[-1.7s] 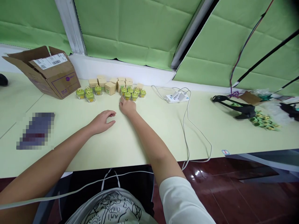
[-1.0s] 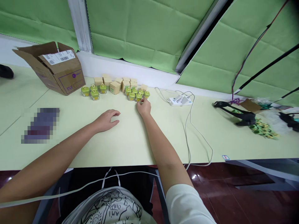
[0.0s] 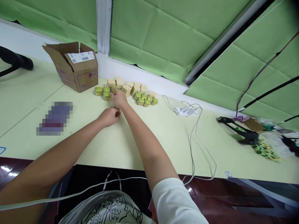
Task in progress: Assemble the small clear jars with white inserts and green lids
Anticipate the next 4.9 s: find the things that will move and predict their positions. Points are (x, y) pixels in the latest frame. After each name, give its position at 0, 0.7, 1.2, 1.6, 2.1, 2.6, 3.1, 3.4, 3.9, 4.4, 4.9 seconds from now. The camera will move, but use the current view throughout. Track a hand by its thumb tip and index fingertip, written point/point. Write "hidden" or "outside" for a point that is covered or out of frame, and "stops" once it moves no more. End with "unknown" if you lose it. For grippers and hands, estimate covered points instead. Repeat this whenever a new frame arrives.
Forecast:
green jar lid: (107, 93) (124, 112) (131, 109) (140, 110) (132, 110) (128, 110) hidden hidden hidden hidden (134, 110)
small clear jar: (107, 98) (121, 115) (121, 113) (114, 107) hidden hidden hidden hidden hidden hidden hidden
white insert: hidden hidden (128, 111) (136, 110) (129, 111) (124, 111) (123, 113) (125, 113) (126, 113) (126, 111) (123, 107)
left hand: (119, 116)/(119, 117) (126, 118)/(125, 110) (125, 117)/(124, 107) (118, 110)/(113, 103) (129, 114)/(125, 108) (125, 114)/(126, 106) (125, 114)/(130, 110) (127, 114)/(130, 110) (128, 113)/(131, 112) (129, 113)/(130, 108) (126, 107)/(122, 103)
right hand: (112, 94)/(112, 92) (126, 108)/(126, 110) (136, 107)/(134, 108) (138, 110)/(137, 108) (133, 109)/(133, 109) (130, 107)/(128, 106) (125, 108)/(125, 109) (127, 108)/(125, 109) (128, 108)/(126, 109) (128, 107)/(128, 107) (136, 104)/(134, 107)

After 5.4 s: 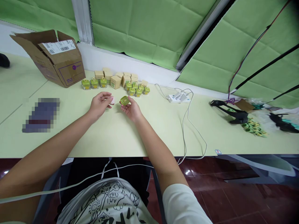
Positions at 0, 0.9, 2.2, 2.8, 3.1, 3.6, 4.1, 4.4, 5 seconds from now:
green jar lid: (124, 101) (125, 100) (125, 100) (116, 102) (115, 103) (115, 104) (113, 100) stops
white insert: (111, 100) (112, 99) (114, 109) hidden hidden hidden (111, 109) stops
left hand: (114, 98)/(111, 95) (112, 96)/(111, 97) (112, 112)/(117, 110) (116, 104)/(117, 104) (115, 103)/(115, 106) (115, 104)/(115, 106) (113, 102)/(112, 101) (115, 104)/(113, 103) (117, 105)/(112, 104)
right hand: (127, 95)/(124, 99) (127, 95)/(125, 99) (127, 94)/(126, 99) (116, 96)/(119, 100) (113, 98)/(117, 100) (114, 98)/(117, 101) (116, 100)/(116, 100) (116, 102)/(116, 99) (115, 102)/(114, 101)

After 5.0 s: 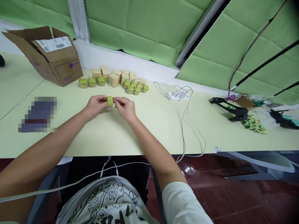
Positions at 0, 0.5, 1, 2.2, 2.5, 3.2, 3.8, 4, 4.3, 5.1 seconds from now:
green jar lid: (110, 101) (110, 100) (115, 98) (117, 107) stops
white insert: (109, 108) (109, 108) (109, 108) (109, 108) (109, 107) (123, 97) (122, 103) stops
small gold lid loop: (114, 101) (114, 100) (108, 102) hidden hidden hidden hidden (109, 108) (109, 108) hidden
left hand: (114, 103)/(110, 103) (108, 103)/(107, 103) (106, 101)/(105, 101) (109, 100)/(106, 99) (109, 101)/(105, 98) (109, 107)/(110, 101) (110, 106)/(110, 100) (97, 89)/(93, 88) (90, 88)/(82, 93) (90, 92)/(86, 95)
right hand: (113, 101)/(112, 100) (106, 104)/(109, 94) (110, 101)/(115, 95) (115, 110)/(117, 109) (111, 111)/(110, 103) (121, 99)/(124, 96) (127, 96)/(126, 99) (132, 97)/(130, 96) (135, 101)/(136, 100) (111, 110)/(108, 110)

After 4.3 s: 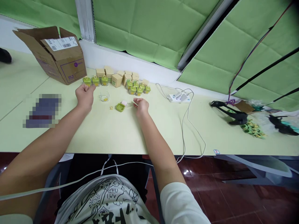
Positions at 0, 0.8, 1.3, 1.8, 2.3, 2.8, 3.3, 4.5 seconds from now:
green jar lid: (120, 108) (120, 108) (120, 108) (120, 108) (121, 108) (119, 107) (114, 99) (115, 102)
small gold lid loop: (111, 108) hidden hidden (127, 93) (130, 94) (129, 94) (119, 98) (117, 101)
left hand: (94, 87)/(86, 91) (94, 91)/(90, 94) (99, 91)/(92, 96) (113, 103)/(114, 102) (123, 114)/(121, 112) (120, 112)/(121, 105) (115, 104)/(117, 96) (114, 106)/(119, 99)
right hand: (137, 102)/(138, 100) (114, 109)/(110, 109) (113, 109)/(109, 111) (129, 97)/(123, 94) (130, 95)/(129, 94) (130, 95)/(129, 94) (118, 97)/(120, 97) (116, 102)/(116, 101)

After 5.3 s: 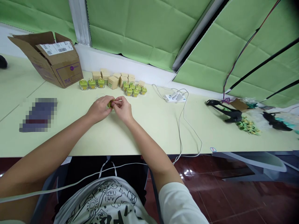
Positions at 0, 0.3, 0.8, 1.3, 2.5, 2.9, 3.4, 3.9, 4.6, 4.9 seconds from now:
left hand: (111, 107)/(114, 101) (111, 107)/(115, 102) (111, 108)/(115, 102) (112, 108)/(116, 101) (113, 108)/(116, 101) (114, 106)/(112, 97) (111, 104)/(110, 96) (111, 105)/(111, 98) stops
right hand: (112, 104)/(115, 101) (113, 103)/(116, 101) (112, 103)/(116, 101) (110, 103)/(113, 101) (111, 104)/(113, 104) (116, 97)/(117, 98) (120, 107)/(119, 101) (115, 101)/(119, 99) stops

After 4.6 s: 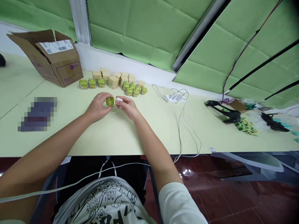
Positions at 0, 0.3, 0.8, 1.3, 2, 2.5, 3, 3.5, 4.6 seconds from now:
green jar lid: (110, 101) (110, 101) (109, 101) (109, 102) (108, 106) (109, 108) stops
white insert: (119, 101) (118, 100) (115, 101) (114, 101) (113, 105) (112, 107) stops
left hand: (111, 105)/(113, 99) (112, 105)/(113, 99) (111, 105)/(113, 99) (111, 105)/(113, 100) (115, 109)/(115, 101) (116, 112)/(116, 105) (116, 111)/(115, 104) (115, 112)/(115, 103) (115, 113)/(116, 104)
right hand: (115, 102)/(117, 98) (114, 102)/(120, 98) (113, 103)/(116, 98) (112, 103)/(115, 99) (112, 105)/(112, 102) (110, 107)/(110, 104) (110, 107)/(110, 103) (110, 108)/(108, 106) (110, 108)/(109, 106)

